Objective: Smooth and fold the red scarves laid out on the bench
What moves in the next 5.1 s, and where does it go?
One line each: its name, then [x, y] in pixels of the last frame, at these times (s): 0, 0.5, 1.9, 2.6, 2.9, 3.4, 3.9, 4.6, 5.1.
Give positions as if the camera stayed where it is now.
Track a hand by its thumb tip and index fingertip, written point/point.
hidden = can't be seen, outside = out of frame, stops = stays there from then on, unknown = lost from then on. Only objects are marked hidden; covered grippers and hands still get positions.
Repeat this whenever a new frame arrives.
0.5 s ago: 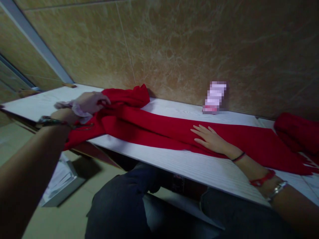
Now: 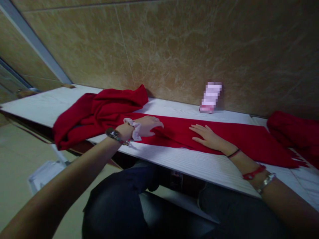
long red fringed scarf: [168, 130] [168, 130] [157, 127] [165, 125] [165, 124] [167, 125] [166, 125] [161, 126] [157, 126]
right hand: [192, 139]/[188, 129] [192, 140]/[188, 128] [200, 140]/[198, 129] [203, 155]/[196, 147] [207, 149]/[198, 145] [208, 147]/[206, 151] [207, 148]/[205, 150] [205, 150]/[201, 136] [189, 142]/[187, 130]

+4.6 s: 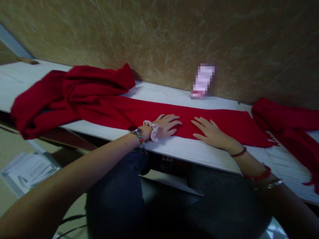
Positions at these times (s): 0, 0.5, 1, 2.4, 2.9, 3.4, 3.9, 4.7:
long red fringed scarf: [150, 112] [144, 111] [145, 111] [147, 110] [145, 111] [147, 112] [146, 111] [163, 119]
left hand: [175, 129]/[180, 124] [175, 132]/[173, 114] [176, 132]/[173, 113] [181, 125]/[177, 109] [180, 126]/[176, 112] [188, 118]/[186, 109] [188, 117]/[186, 108] [150, 115]/[154, 107]
right hand: [193, 135]/[191, 122] [178, 127]/[176, 116] [186, 121]/[183, 112] [194, 124]/[192, 113] [235, 128]/[232, 120] [209, 117]/[207, 111] [214, 112]/[213, 105] [188, 119]/[186, 112]

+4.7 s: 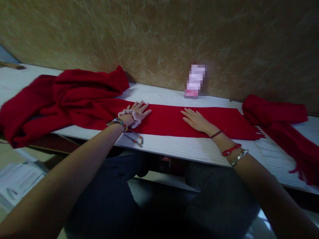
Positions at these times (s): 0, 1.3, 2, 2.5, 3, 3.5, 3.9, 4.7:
long red fringed scarf: [159, 119] [145, 112] [144, 113] [146, 112] [142, 113] [134, 110] [139, 111] [137, 112]
left hand: [145, 116]/[149, 108] [162, 132]/[170, 132] [169, 129]/[170, 131] unknown
right hand: [183, 118]/[180, 112] [184, 132]/[177, 130] [186, 129]/[184, 133] [185, 136]/[181, 136] [185, 139]/[179, 139] [187, 139]/[179, 139] [186, 128]/[182, 120] [187, 119]/[186, 112]

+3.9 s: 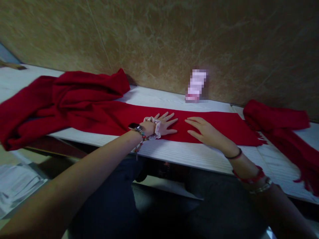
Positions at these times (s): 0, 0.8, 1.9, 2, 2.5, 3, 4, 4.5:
long red fringed scarf: [140, 115] [138, 116] [161, 127] [162, 127] [159, 126] [161, 127] [201, 111] [181, 114]
left hand: [176, 130]/[177, 119] [172, 130]/[169, 117] [176, 114]/[178, 109] [175, 114]/[176, 110] [169, 110]/[170, 109] [175, 112]/[175, 109] [225, 78]/[226, 76] unknown
right hand: [187, 133]/[183, 124] [188, 124]/[187, 116] [182, 139]/[175, 137] [183, 138]/[175, 137] [176, 137]/[175, 141] [180, 137]/[180, 141] [264, 116]/[256, 113] [262, 138]/[254, 136]

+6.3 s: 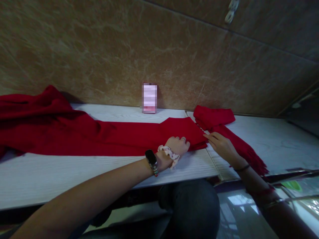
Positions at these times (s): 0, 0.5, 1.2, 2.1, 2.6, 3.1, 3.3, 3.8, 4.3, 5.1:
long red fringed scarf: [132, 138] [132, 138] [132, 138] [132, 135] [129, 132] [138, 148] [130, 134] [126, 136] [139, 139] [118, 141]
left hand: [186, 145]/[185, 146] [189, 143]/[189, 142] [185, 143]/[186, 141] [171, 152]/[175, 144] [151, 147]/[160, 146] [170, 128]/[170, 121] [177, 131]/[173, 122] [173, 133]/[168, 125] [130, 142]/[133, 133] [102, 144]/[112, 134]
right hand: [208, 140]/[203, 135] [211, 136]/[205, 132] [210, 142]/[204, 139] [201, 154]/[197, 148] [208, 146]/[199, 140] [199, 134]/[194, 127] [182, 127]/[179, 121] [178, 127]/[175, 121] [176, 129]/[175, 123] [137, 152]/[133, 142]

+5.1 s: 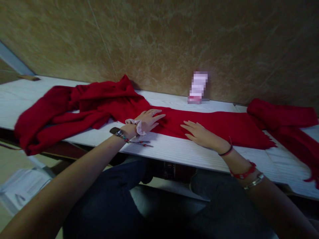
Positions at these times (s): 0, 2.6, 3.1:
right hand: [185, 134]/[180, 125] [195, 134]/[185, 133] [192, 137]/[186, 138]

